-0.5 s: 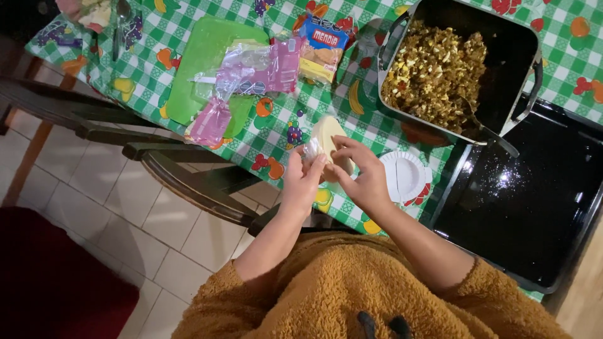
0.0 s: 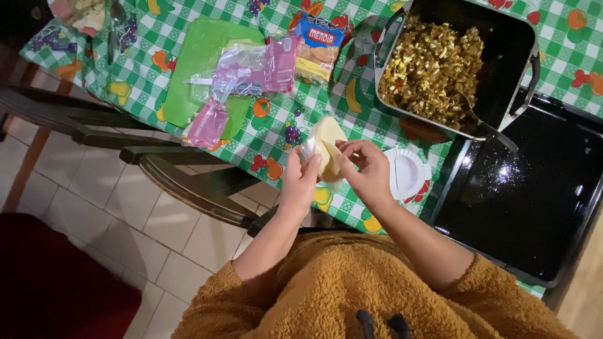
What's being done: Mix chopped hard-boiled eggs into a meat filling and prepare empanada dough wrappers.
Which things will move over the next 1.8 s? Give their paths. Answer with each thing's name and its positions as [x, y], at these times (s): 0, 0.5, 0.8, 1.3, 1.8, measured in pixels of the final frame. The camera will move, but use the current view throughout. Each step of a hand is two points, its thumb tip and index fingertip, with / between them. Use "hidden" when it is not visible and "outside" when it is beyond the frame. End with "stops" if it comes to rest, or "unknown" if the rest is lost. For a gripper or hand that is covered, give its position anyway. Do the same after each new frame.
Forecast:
stack of round dough wrappers on plastic film: [323, 147] [324, 153] [328, 159] [326, 162] [300, 153]
single round dough wrapper: [334, 154] [338, 152] [345, 153] [353, 160] [413, 158]
left hand: [318, 157]/[312, 147] [317, 160]/[311, 151] [316, 165]/[314, 158] [308, 164]/[308, 156] [279, 163]/[276, 155]
right hand: [339, 159]/[342, 156] [343, 154]/[347, 158] [356, 151]/[363, 147] [356, 157]/[361, 157] [410, 154]/[418, 151]

